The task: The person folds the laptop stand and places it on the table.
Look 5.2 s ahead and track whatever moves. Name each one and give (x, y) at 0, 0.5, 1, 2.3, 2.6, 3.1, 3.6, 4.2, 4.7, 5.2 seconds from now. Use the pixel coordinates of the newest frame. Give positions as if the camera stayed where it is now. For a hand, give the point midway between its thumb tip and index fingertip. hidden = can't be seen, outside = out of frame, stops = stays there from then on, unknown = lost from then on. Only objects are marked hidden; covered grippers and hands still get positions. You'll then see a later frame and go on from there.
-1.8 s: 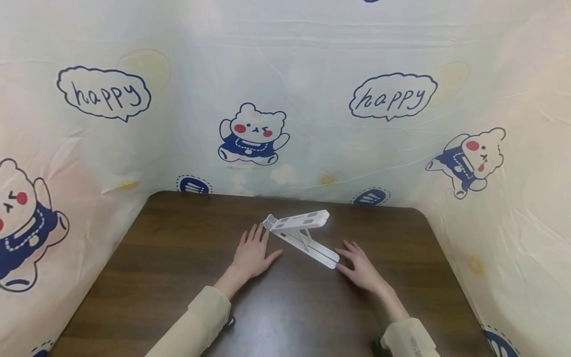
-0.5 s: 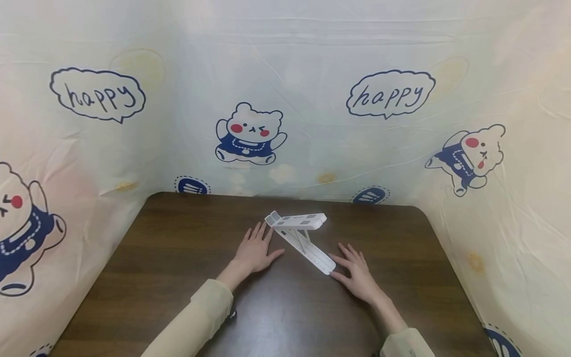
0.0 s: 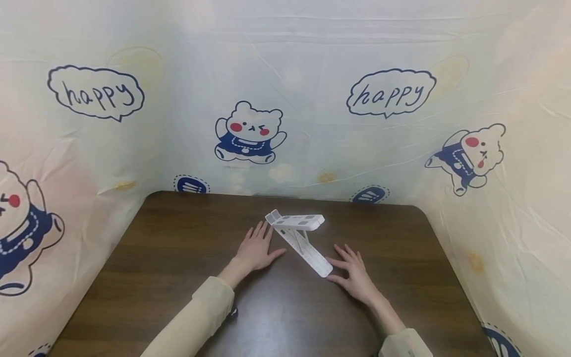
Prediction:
left hand: (270, 239) (274, 241) (277, 245) (280, 251) (281, 254) (282, 259) (282, 261) (282, 261) (282, 258) (275, 242)
right hand: (318, 269) (312, 269) (309, 269) (295, 270) (292, 268) (292, 268) (290, 268) (290, 267) (291, 266) (296, 258)

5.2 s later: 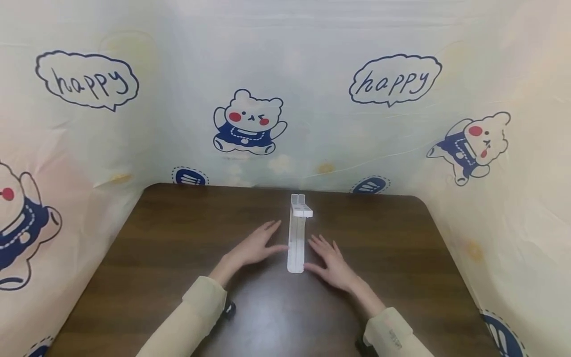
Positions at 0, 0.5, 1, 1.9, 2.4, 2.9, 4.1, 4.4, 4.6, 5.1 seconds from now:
left hand: (276, 234) (287, 211) (291, 213) (294, 192) (294, 182) (296, 180) (284, 207) (286, 213) stops
right hand: (297, 251) (303, 210) (296, 214) (299, 190) (300, 179) (301, 177) (304, 208) (300, 212) stops

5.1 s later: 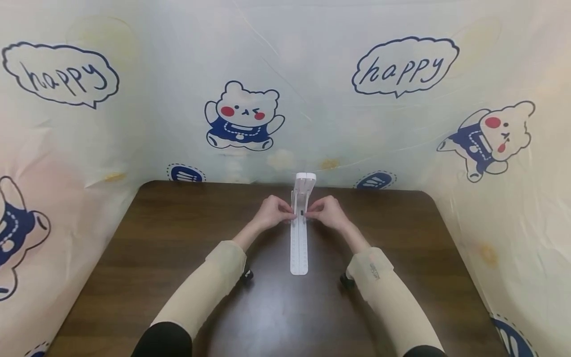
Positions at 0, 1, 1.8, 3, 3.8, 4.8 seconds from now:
left hand: (287, 216) (285, 201) (277, 185) (291, 180) (292, 196) (287, 217)
right hand: (298, 215) (303, 197) (312, 188) (302, 180) (299, 195) (297, 220)

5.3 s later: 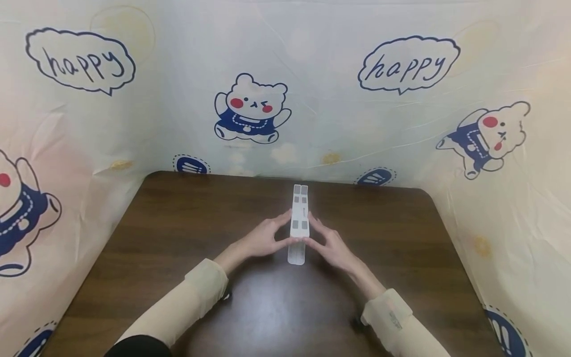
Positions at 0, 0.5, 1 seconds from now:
left hand: (288, 224) (286, 234) (287, 241)
right hand: (297, 226) (296, 237) (294, 245)

